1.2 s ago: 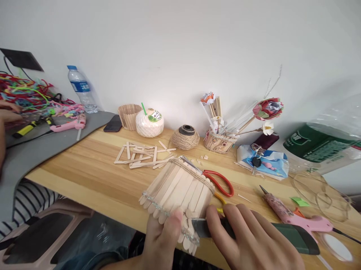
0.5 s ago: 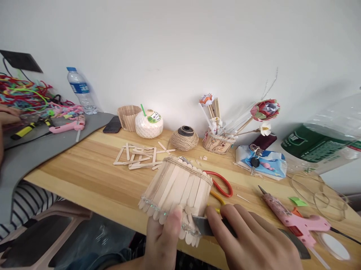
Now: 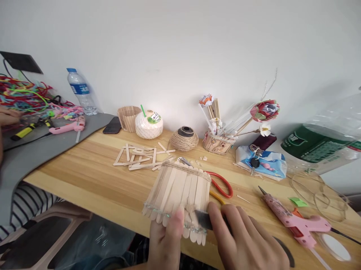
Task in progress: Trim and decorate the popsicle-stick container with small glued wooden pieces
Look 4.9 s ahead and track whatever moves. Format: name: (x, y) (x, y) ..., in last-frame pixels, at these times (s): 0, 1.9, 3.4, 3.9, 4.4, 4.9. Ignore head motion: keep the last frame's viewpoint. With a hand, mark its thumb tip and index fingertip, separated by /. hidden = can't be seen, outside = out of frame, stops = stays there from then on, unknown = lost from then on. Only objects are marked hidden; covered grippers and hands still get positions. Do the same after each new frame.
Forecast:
popsicle-stick container: (178, 198) (196, 204) hidden (176, 195) (173, 185) (170, 146)
dark green utility knife: (243, 234) (255, 193) (230, 225) (241, 220) (229, 183) (224, 166)
left hand: (180, 204)/(178, 187) (184, 186)/(199, 188) unknown
right hand: (226, 220)/(210, 201) (234, 187)/(231, 187) (215, 217)/(204, 213) (224, 212)/(210, 204) unknown

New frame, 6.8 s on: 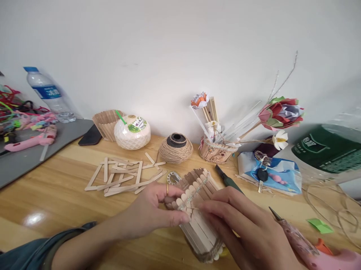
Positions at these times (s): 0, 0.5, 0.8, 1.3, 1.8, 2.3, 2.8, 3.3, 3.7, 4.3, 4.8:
popsicle-stick container: (199, 215) (197, 222) (198, 224) (195, 209) (196, 207) (195, 206) (192, 214) (191, 212) (193, 210) (189, 207) (189, 212)
thin wooden sliver: hidden hidden hidden (202, 217) (214, 209) (206, 195) hidden hidden hidden hidden (194, 218)
left hand: (190, 222)/(193, 211) (190, 227)/(177, 228) (193, 240)/(181, 240) (189, 224)/(176, 231) (187, 212)/(174, 219) (187, 211)/(177, 218) (190, 219)/(190, 201) (186, 211)/(192, 214) (184, 204)/(188, 208) (187, 213)/(193, 215) (190, 219)/(199, 221)
right hand: (212, 213)/(197, 211) (214, 223)/(196, 227) (215, 218)/(207, 243) (222, 221)/(208, 222) (215, 203)/(223, 208) (219, 196)/(207, 201) (209, 217)/(195, 193) (218, 225)/(194, 210) (217, 202)/(211, 197) (207, 218)/(201, 227) (199, 224)/(198, 246)

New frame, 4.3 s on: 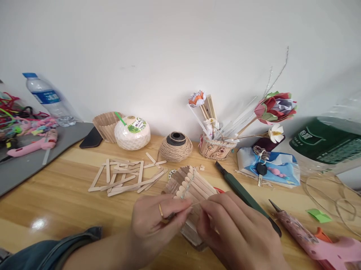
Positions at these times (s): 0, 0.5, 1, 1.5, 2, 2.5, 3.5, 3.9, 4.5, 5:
popsicle-stick container: (191, 201) (191, 205) (190, 202) (193, 205) (192, 196) (180, 187) (198, 206) (201, 208) (200, 212) (198, 209)
thin wooden sliver: hidden (196, 212) (193, 200) hidden hidden hidden hidden (211, 197) (196, 207) (193, 209)
left hand: (188, 207)/(195, 208) (192, 212)/(200, 213) (184, 202)/(193, 206) (183, 200)/(191, 201) (173, 181)/(175, 183) (160, 170)/(163, 171) (187, 199)/(195, 201) (187, 210)/(192, 190) (201, 220)/(188, 205) (206, 226)/(200, 224)
right hand: (208, 210)/(202, 219) (201, 217)/(200, 237) (199, 204)/(196, 206) (217, 183)/(218, 200) (234, 165)/(222, 161) (201, 220)/(191, 197) (228, 219)/(214, 217) (214, 198)/(209, 200) (206, 208)/(198, 211) (216, 214)/(203, 219)

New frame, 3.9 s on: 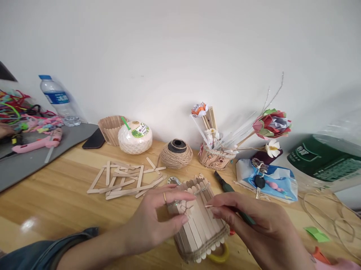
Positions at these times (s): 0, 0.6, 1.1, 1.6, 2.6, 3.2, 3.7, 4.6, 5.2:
popsicle-stick container: (199, 218) (197, 221) (195, 218) (191, 206) (187, 200) (175, 193) (177, 196) (182, 198) (183, 200)
thin wooden sliver: (209, 206) (194, 216) (191, 217) (189, 218) (190, 214) (186, 216) (186, 214) (186, 216) (186, 217)
left hand: (184, 219)/(190, 198) (198, 229)/(186, 214) (203, 235)/(197, 233) (195, 225)/(186, 235) (193, 223)/(197, 214) (185, 217)/(188, 222) (183, 213)/(181, 229) (187, 218)/(184, 225) (187, 221)/(184, 233)
right hand: (212, 208)/(206, 209) (203, 217)/(195, 220) (213, 223)/(200, 228) (205, 251)/(188, 237) (217, 225)/(196, 219) (193, 224)/(189, 221) (193, 221)/(189, 228) (196, 223)/(192, 233) (195, 222)/(188, 232)

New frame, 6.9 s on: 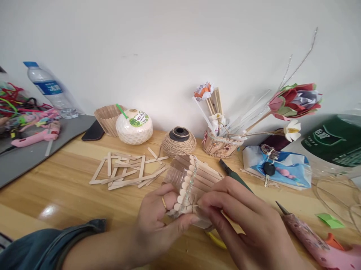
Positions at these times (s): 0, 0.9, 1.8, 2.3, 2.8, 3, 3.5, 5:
popsicle-stick container: (193, 189) (196, 199) (195, 195) (197, 199) (190, 195) (188, 191) (186, 187) (203, 214)
thin wooden sliver: (196, 205) (197, 207) (194, 210) (196, 210) (202, 191) (199, 196) (192, 204) hidden
left hand: (196, 212)/(181, 223) (203, 221)/(201, 218) (201, 221)/(197, 222) (200, 220)/(193, 223) (196, 214)/(187, 224) (193, 210)/(186, 219) (193, 208)/(186, 223) (205, 243)/(201, 217)
right hand: (211, 204)/(201, 216) (208, 206)/(199, 216) (213, 213)/(193, 213) (218, 210)/(199, 208) (212, 205)/(205, 206) (213, 199)/(206, 206) (203, 210)/(197, 220) (214, 196)/(209, 204)

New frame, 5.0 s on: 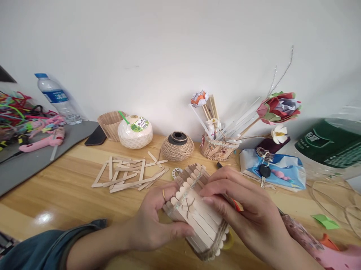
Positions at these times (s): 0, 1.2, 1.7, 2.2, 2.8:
popsicle-stick container: (197, 211) (190, 183) (188, 179) (187, 180) (188, 183)
thin wooden sliver: hidden (187, 202) (186, 197) (187, 197) (207, 184)
left hand: (199, 237)/(196, 214) (189, 212)/(195, 190) (188, 209)/(193, 183) stops
right hand: (207, 194)/(202, 201) (198, 207)/(191, 208) (205, 212)/(187, 209) (194, 246)/(184, 215) (212, 194)/(207, 190)

